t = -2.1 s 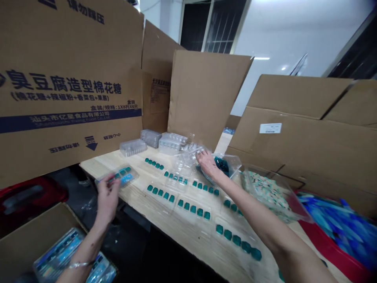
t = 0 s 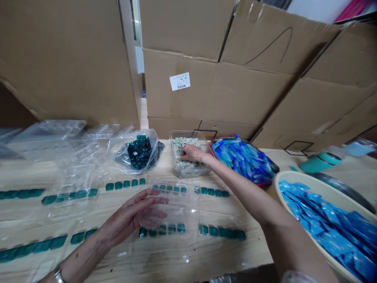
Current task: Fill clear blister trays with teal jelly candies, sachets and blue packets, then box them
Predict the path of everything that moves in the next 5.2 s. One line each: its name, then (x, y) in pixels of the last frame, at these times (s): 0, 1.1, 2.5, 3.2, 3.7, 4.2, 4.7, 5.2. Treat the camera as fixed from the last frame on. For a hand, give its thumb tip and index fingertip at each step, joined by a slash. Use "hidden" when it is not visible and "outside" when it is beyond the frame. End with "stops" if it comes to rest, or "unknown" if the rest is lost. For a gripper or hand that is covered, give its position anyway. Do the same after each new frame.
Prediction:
right hand: (180, 159)/(184, 160) (184, 155)/(182, 155) (177, 150)/(175, 150) (178, 147)/(175, 148) (180, 148)/(175, 146) (183, 149)/(179, 149) (178, 148)/(176, 150) (182, 148)/(181, 149)

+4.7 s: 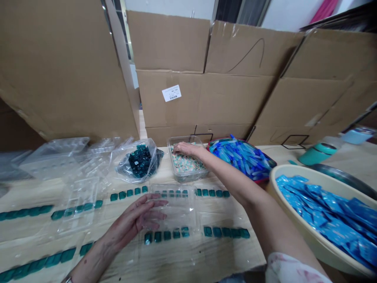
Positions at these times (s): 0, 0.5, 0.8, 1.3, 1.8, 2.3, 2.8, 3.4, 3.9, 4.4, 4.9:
right hand: (177, 154)/(175, 156) (180, 153)/(179, 154) (177, 155)/(175, 156) (188, 166)/(187, 162) (186, 164)/(185, 161) (188, 163)/(186, 161) (188, 163)/(186, 162) (189, 163)/(190, 162) (189, 162)/(190, 163) (188, 162)/(187, 161) (185, 154)/(185, 152)

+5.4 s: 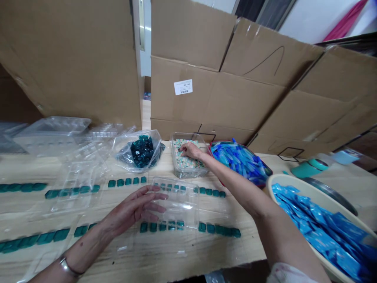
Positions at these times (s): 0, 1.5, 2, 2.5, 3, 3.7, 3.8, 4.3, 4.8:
clear blister tray: (169, 201) (163, 197) (156, 202) (157, 204) (156, 203) (167, 199) (168, 198) (168, 199) (161, 200)
small white-green sachet: (183, 152) (158, 188) (152, 204) (150, 207) (150, 205) (152, 204) (153, 204) (154, 205) (149, 206)
left hand: (155, 195)/(161, 190) (149, 189)/(157, 186) (147, 192)/(155, 188) (149, 192)/(157, 190) stops
right hand: (183, 156)/(181, 152) (161, 189)/(161, 182) (153, 202)/(151, 208) (154, 204)/(151, 200) (152, 205)/(152, 201) (194, 154)/(190, 154) (193, 150)/(190, 150) (194, 146)/(193, 148) (157, 211)/(155, 208)

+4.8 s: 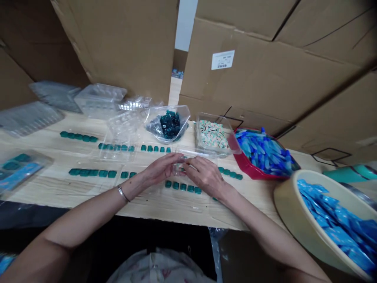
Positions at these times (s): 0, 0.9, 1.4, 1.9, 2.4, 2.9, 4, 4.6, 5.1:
clear blister tray: (188, 165) (194, 165) (191, 164) (194, 170) (198, 192) (199, 195) (213, 200) (191, 210) (15, 239)
small white-green sachet: (178, 167) (182, 165) (180, 164) (182, 170) (178, 192) (183, 196) (195, 203) (170, 214) outside
blue pen-shaped tube: hidden hidden hidden (237, 160) (203, 175) (204, 181) (213, 181) (182, 186) outside
shiny blue packet: hidden hidden hidden hidden hidden hidden hidden (201, 216) (47, 226)
left hand: (180, 156)/(186, 156) (181, 158)/(186, 155) (179, 155)/(185, 153) (183, 160)/(190, 158) (179, 180)/(186, 171) (189, 191)/(195, 184) (195, 194)/(199, 186) (168, 199)/(176, 190) outside
right hand: (185, 172)/(183, 170) (248, 134)/(247, 131) (249, 144)/(250, 145) (268, 165)/(261, 160) (227, 187)/(220, 183) (189, 206)/(189, 204) (338, 194)/(329, 192) (200, 204)/(200, 197) (77, 151)/(77, 141)

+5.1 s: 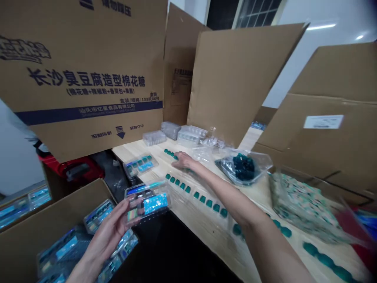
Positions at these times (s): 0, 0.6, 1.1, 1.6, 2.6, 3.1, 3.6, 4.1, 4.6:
clear blister tray: (147, 201) (145, 188) (147, 190) (147, 191) (137, 181) (141, 164) stops
strip of teal jelly candies: (171, 154) (171, 150) (149, 177) (147, 186) (137, 175) (140, 160) (143, 160) stops
small white-green sachet: (133, 214) (138, 199) (143, 203) (137, 204) (126, 196) (130, 187) (134, 179) (138, 171) (138, 171)
blue pen-shaped tube: (144, 188) (140, 180) (137, 188) hidden hidden hidden hidden hidden hidden
shiny blue packet: (156, 204) (154, 186) (156, 186) (153, 191) (145, 181) (144, 166) stops
clear blister tray: hidden hidden hidden hidden hidden hidden hidden (215, 145) (239, 145)
left hand: (132, 206)/(136, 197) (135, 194)/(137, 189) (131, 192)/(143, 188) (137, 196)/(137, 195) (120, 182)/(125, 181) unknown
right hand: (174, 164)/(174, 157) (176, 156)/(173, 157) (158, 183)/(159, 186) (168, 186)/(171, 180) (154, 168)/(152, 165) (151, 155)/(152, 159) (181, 160)/(179, 158) (268, 209)/(260, 207) (311, 205)/(309, 190)

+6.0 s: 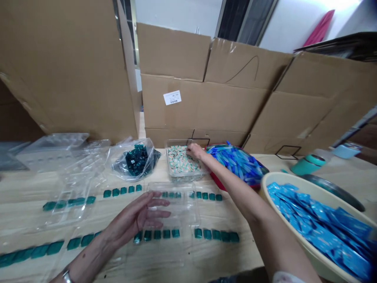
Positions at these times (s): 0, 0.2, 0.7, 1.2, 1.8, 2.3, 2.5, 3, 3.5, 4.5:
clear blister tray: (171, 208) (170, 206) (168, 206) (167, 205) (164, 205) (164, 205) (164, 205) (163, 205) (163, 205) (155, 208)
small white-green sachet: hidden hidden hidden hidden hidden hidden hidden hidden (179, 159) (146, 208)
left hand: (153, 194)/(162, 194) (153, 193)/(162, 193) (152, 194)/(160, 194) (150, 194)/(158, 193) (150, 195)/(158, 194) (150, 195)/(159, 194) (150, 195)/(160, 194) (149, 196)/(158, 194) (150, 195)/(159, 194) (143, 191)/(159, 194)
right hand: (188, 153)/(186, 152) (185, 153)/(186, 152) (186, 150)/(186, 152) (186, 153)/(186, 155) (186, 155)/(187, 155) (190, 160)/(188, 160) (191, 160)/(188, 159) (186, 158)/(185, 156) (178, 161)/(180, 160) (147, 206)/(145, 206)

